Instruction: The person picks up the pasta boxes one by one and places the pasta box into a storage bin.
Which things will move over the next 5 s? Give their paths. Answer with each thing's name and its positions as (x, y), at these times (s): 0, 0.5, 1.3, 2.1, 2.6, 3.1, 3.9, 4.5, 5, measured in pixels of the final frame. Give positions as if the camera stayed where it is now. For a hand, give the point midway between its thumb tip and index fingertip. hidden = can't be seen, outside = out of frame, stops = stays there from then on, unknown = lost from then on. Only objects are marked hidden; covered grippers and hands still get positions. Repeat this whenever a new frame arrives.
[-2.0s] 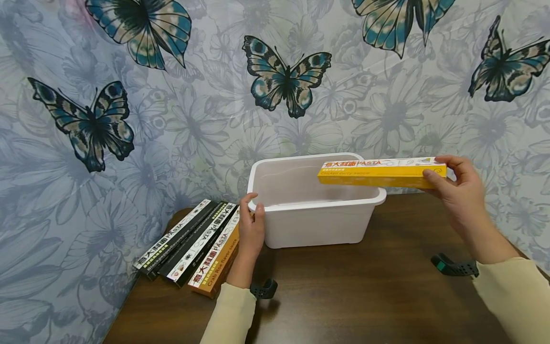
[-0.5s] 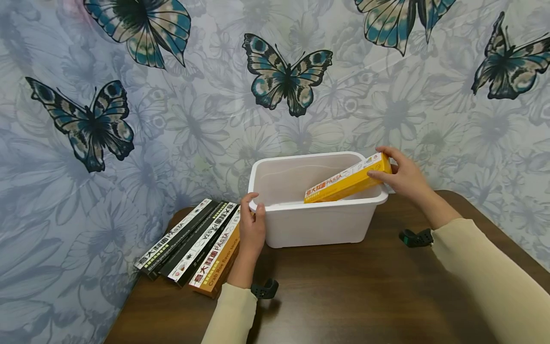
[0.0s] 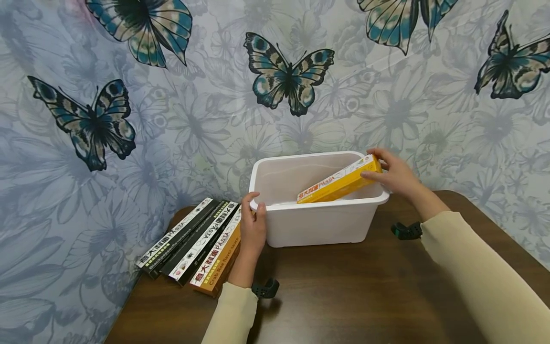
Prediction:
yellow pasta box: (340, 182) (320, 191) (313, 202) stops
left hand: (260, 199) (260, 199) (260, 199) (260, 200) (261, 203) (261, 204) (261, 204) (261, 204) (256, 213)
right hand: (364, 162) (356, 166) (362, 162) (375, 178) (380, 182) (382, 186) (385, 189) stops

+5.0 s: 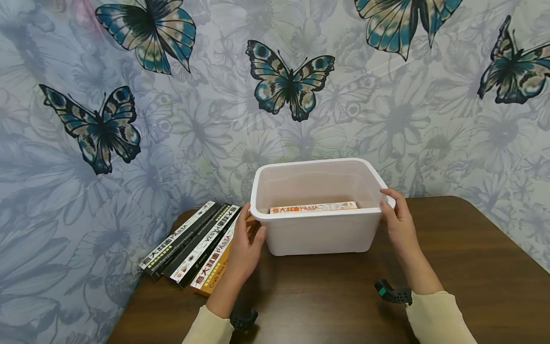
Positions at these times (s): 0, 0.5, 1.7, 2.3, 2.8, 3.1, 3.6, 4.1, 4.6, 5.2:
orange-brown pasta box: (218, 256) (218, 256) (229, 249) (229, 249) (228, 249) (227, 246) (221, 242) (218, 238) (210, 222) (223, 197)
left hand: (256, 216) (233, 234) (212, 269) (211, 275) (208, 272) (206, 267) (197, 254) (193, 247) (182, 237) (189, 217)

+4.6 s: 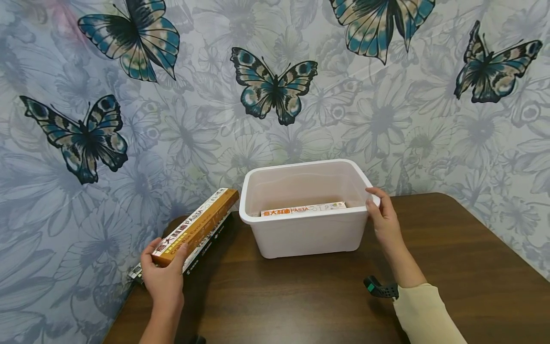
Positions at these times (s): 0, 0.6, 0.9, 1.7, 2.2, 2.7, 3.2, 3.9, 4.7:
orange-brown pasta box: (197, 226) (209, 202) (232, 199) (270, 202) (275, 204) (294, 207) (297, 213) stops
left hand: (171, 243) (177, 223) (195, 215) (225, 191) (243, 193) (264, 198) (261, 199) (251, 202) (230, 222)

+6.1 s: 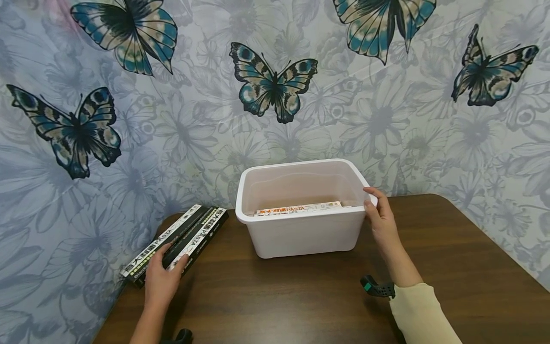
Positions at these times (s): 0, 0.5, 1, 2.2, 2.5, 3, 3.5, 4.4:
black pasta box: (192, 241) (192, 242) (193, 242) (193, 228) (197, 218) (216, 196) (235, 187) (243, 183)
left hand: (174, 250) (172, 259) (170, 264) (171, 253) (174, 242) (191, 219) (208, 206) (207, 186)

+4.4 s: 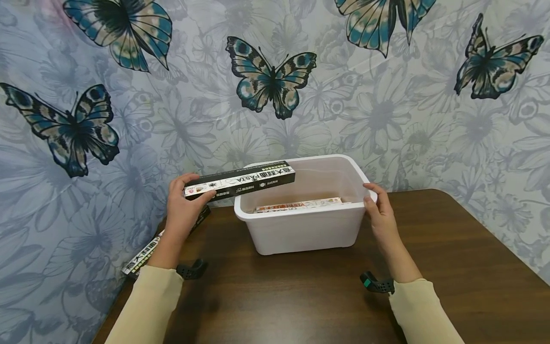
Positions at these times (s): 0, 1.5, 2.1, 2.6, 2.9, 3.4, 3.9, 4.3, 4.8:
black pasta box: (241, 181) (281, 188) (286, 187) (299, 202) stops
left hand: (205, 183) (248, 174) (251, 171) (252, 170) (251, 170) (245, 172) (242, 177) (241, 182) (240, 193)

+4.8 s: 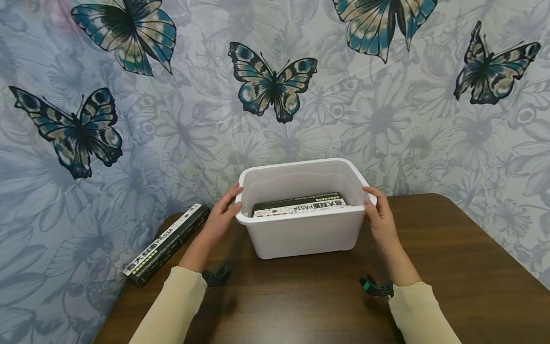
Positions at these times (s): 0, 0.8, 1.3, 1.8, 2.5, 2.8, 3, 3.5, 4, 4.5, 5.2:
black pasta box: (167, 244) (167, 244) (167, 244) (171, 238) (169, 240) (168, 241) (171, 241) (171, 242) (171, 240) (170, 236) (166, 231)
left hand: (241, 195) (212, 209) (186, 223) (168, 240) (154, 250) (151, 254) (152, 257) (151, 262) (147, 261) (145, 252) (136, 236)

